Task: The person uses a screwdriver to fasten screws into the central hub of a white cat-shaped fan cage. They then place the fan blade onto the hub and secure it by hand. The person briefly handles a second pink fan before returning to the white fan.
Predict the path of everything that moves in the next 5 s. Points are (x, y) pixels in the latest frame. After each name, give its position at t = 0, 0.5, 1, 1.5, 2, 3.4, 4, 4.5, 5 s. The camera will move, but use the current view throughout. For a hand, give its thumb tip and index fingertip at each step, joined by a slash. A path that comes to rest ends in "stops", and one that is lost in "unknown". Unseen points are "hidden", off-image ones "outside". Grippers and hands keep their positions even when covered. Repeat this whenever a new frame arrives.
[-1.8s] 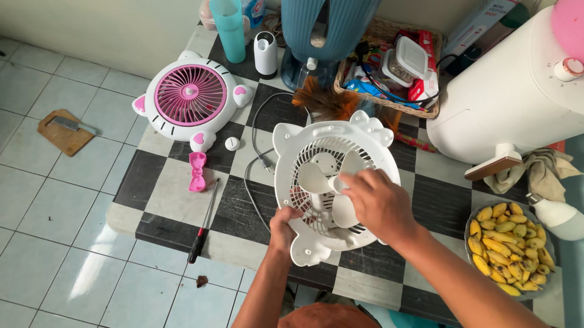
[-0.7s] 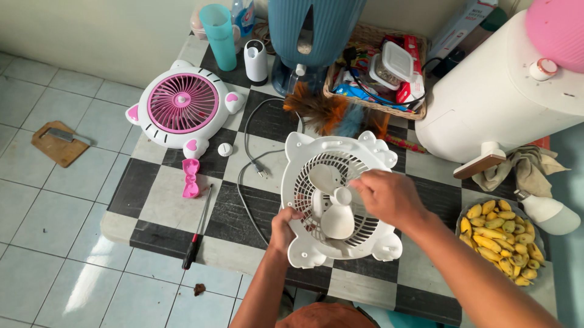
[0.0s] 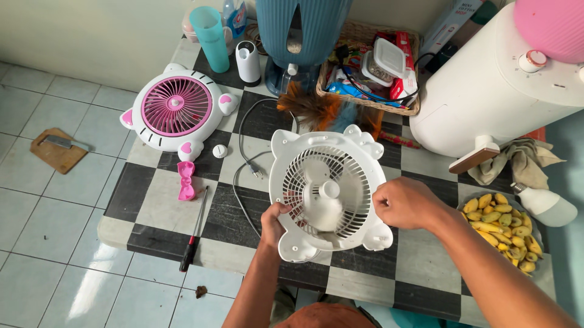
white cat-shaped fan cage: (328, 192) (331, 191) (332, 191) (332, 189) (336, 188) (337, 190) (335, 188) (350, 189) (350, 189)
white three-bladed fan propeller: (329, 190) (333, 189) (336, 190) (333, 187) (338, 187) (336, 188) (334, 187) (343, 190) (343, 190)
left hand: (285, 207)/(298, 193) (288, 205)/(302, 192) (291, 212)/(296, 187) (292, 211)/(293, 181) (292, 209)/(300, 187) (293, 197)/(299, 195) (261, 189)/(261, 177) (173, 180)/(170, 175) (154, 145)/(144, 150)
right hand: (385, 209)/(387, 213) (341, 200)/(331, 182) (343, 200)/(335, 182) (341, 199)/(338, 177) (342, 200)/(339, 178) (385, 204)/(380, 203) (376, 190)/(382, 174) (291, 183)/(289, 171) (250, 177)/(247, 169)

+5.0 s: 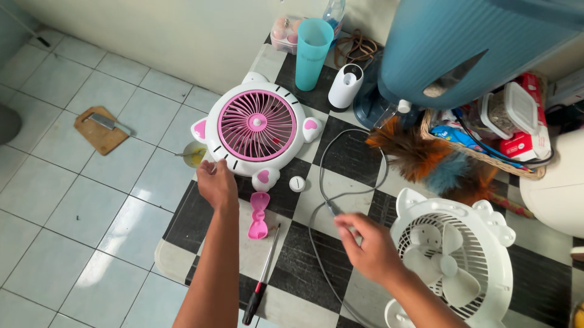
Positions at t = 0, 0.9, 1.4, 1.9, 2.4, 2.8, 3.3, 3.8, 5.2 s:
pink and white cat-face fan cover: (255, 127) (260, 122) (253, 128) (252, 153) (431, 236) outside (346, 242) (275, 246) (329, 268)
small round white knob: (297, 184) (297, 184) (297, 182) (342, 189) (494, 240) outside (471, 305) (399, 290) (385, 286)
left hand: (223, 160)/(208, 161) (222, 134)/(204, 134) (209, 137)/(216, 128) (194, 168)/(197, 143) (353, 235)/(345, 201) (478, 319)/(446, 257) (270, 226)/(283, 208) (194, 249)/(221, 232) (306, 243)/(303, 233)
right hand: (342, 231)/(338, 219) (315, 141)/(322, 118) (300, 193)/(302, 176) (333, 193)/(340, 176) (495, 236)/(467, 202) (558, 294)/(563, 249) (469, 300)/(452, 265) (405, 287)/(390, 262) (390, 283)/(378, 260)

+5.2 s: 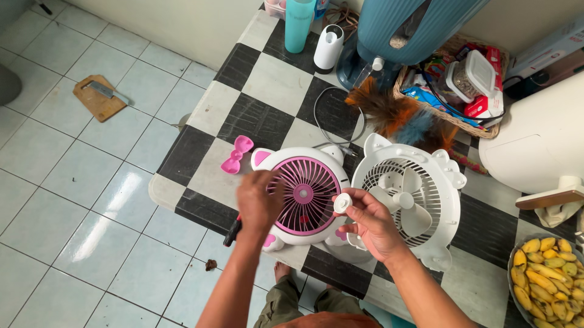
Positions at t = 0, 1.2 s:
left hand: (281, 180)/(279, 171) (327, 209)/(333, 205)

